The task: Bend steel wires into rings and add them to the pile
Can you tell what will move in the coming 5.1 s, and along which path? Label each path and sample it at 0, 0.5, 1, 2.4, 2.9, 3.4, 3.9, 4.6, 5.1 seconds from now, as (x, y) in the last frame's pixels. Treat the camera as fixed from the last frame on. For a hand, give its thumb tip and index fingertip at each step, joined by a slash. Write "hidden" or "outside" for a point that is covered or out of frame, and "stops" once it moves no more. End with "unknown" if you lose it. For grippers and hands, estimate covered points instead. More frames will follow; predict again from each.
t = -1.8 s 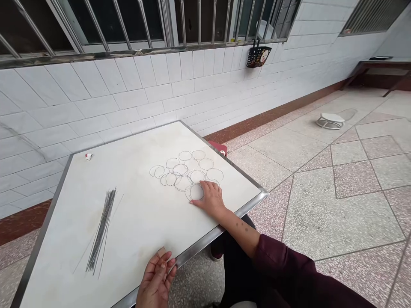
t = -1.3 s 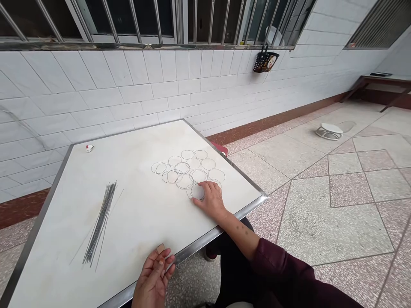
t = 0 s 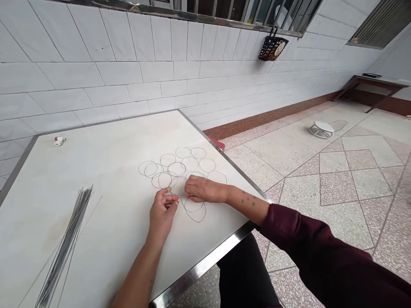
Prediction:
thin steel wire ring: (195, 208) (176, 210) (180, 208) (181, 207) (181, 204) (167, 196) (166, 196) (164, 198) (163, 198)
left hand: (179, 199)/(172, 189) (170, 196)/(167, 190) (171, 200)/(168, 192) (173, 204)/(170, 190) (171, 202)/(167, 188) (160, 197)/(151, 187) (159, 199)/(150, 190) (156, 202)/(146, 193) (156, 202)/(146, 193)
right hand: (188, 198)/(188, 200) (171, 200)/(172, 200) (174, 200)/(173, 200) unknown

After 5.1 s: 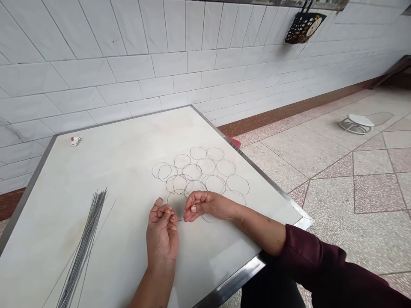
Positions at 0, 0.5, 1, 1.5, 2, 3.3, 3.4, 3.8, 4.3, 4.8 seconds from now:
thin steel wire ring: (179, 206) (180, 205) (185, 201) (187, 199) (211, 201) (202, 209) (201, 209) (208, 218) (202, 217) (203, 222)
left hand: (171, 210)/(160, 199) (170, 208)/(160, 198) (176, 204)/(169, 197) (175, 204)/(173, 197) (175, 203)/(174, 198) (190, 208)/(193, 206) (191, 209)/(193, 206) (194, 212)/(197, 212) (189, 209)/(189, 203) (190, 209)/(189, 199)
right hand: (191, 209)/(187, 209) (191, 202)/(187, 205) (195, 193)/(191, 191) (196, 191)/(194, 190) (219, 196)/(217, 195) (212, 207)/(211, 204) (212, 207)/(211, 204) (198, 209)/(194, 207) (193, 206)/(190, 210) (194, 211)/(191, 213)

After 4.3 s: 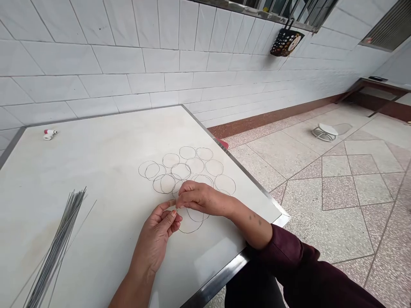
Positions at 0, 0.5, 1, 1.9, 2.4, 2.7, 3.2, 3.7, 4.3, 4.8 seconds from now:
thin steel wire ring: (189, 217) (190, 222) (187, 220) (191, 227) (190, 228) (189, 226) (189, 225) (189, 225) (185, 223) (187, 222)
left hand: (177, 209)/(177, 203) (178, 209)/(177, 200) (177, 212)/(176, 200) (179, 214)/(175, 201) (180, 213)/(175, 200) (180, 214)/(176, 201) (182, 215)/(179, 198) (184, 215)/(181, 199) (181, 216)/(178, 200) (179, 214)/(175, 199)
right hand: (181, 206)/(177, 210) (182, 211)/(179, 213) (183, 211)/(181, 214) (182, 213)/(181, 216) (182, 216)/(179, 216) (182, 217)/(179, 217) (182, 218)/(179, 218) (183, 218)/(181, 219) (183, 216)/(179, 218) (181, 213)/(179, 214)

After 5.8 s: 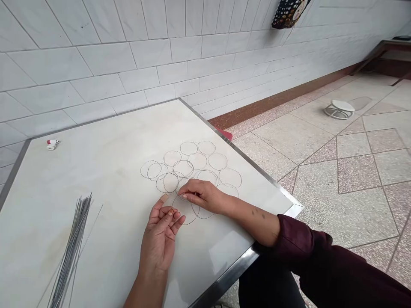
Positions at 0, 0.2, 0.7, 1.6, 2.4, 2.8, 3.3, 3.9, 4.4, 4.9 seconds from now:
thin steel wire ring: (186, 209) (183, 207) (183, 209) (192, 219) (192, 223) (175, 203) (169, 200) (175, 200) (177, 198) (179, 198)
left hand: (173, 209)/(166, 196) (171, 208)/(165, 198) (172, 211)/(167, 197) (181, 216)/(172, 195) (183, 217)/(175, 198) (167, 209)/(155, 195) (162, 208)/(151, 197) (166, 209)/(156, 199) (166, 208)/(163, 201) (168, 208)/(164, 199)
right hand: (183, 200)/(178, 194) (183, 228)/(173, 187) (181, 227)/(170, 194) (183, 215)/(180, 214) (185, 219)/(177, 218) (183, 201)/(180, 188) (180, 206)/(183, 203) (184, 189)/(184, 193) (185, 189)/(186, 193) (187, 187)/(187, 191)

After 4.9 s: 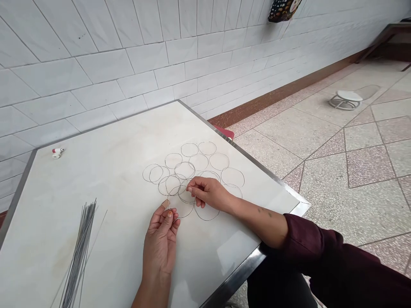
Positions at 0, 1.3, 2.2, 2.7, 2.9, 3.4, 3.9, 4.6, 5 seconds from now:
thin steel wire ring: (181, 202) (183, 203) (183, 203) (177, 204) (174, 204) (171, 206) (176, 209) (188, 214) (193, 218)
left hand: (171, 212)/(167, 203) (172, 215)/(167, 204) (174, 213)/(168, 204) (167, 211)/(160, 202) (165, 211)/(157, 203) (163, 213)/(154, 208) (168, 214)/(158, 206) (177, 215)/(169, 200) (185, 217)/(179, 202)
right hand: (189, 190)/(189, 194) (190, 189)/(190, 193) (190, 190)/(190, 193) (187, 199)/(185, 194) (187, 196)/(186, 196) (184, 197)/(184, 201) (184, 193)/(184, 200) (185, 197)/(182, 194) (184, 207)/(184, 214)

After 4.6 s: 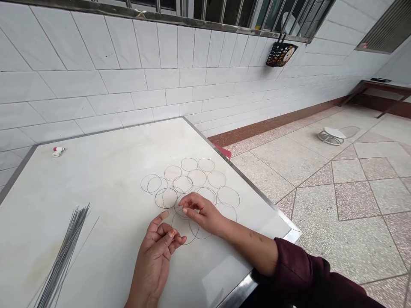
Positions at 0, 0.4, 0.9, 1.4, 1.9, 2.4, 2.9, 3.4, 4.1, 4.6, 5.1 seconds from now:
thin steel wire ring: (185, 228) (190, 233) (189, 237) (191, 242) (189, 246) (185, 243) (186, 247) (187, 247) (184, 241) (178, 228) (177, 226)
left hand: (175, 227)/(167, 212) (182, 231)/(177, 215) (182, 231)/(177, 216) (181, 229)/(175, 216) (181, 232)/(173, 215) (179, 228)/(173, 213) (179, 230)/(174, 215) (178, 230)/(174, 215) (173, 225)/(168, 213) (173, 234)/(166, 213) (172, 232)/(165, 211)
right hand: (184, 210)/(181, 207) (183, 220)/(181, 227) (185, 231)/(181, 235) (187, 235)/(184, 237) (183, 238)/(183, 238) (184, 235)/(184, 236) (184, 232)/(182, 235) (184, 231)/(182, 233) (182, 225)/(181, 227) (177, 213)/(177, 216) (177, 210)/(177, 213)

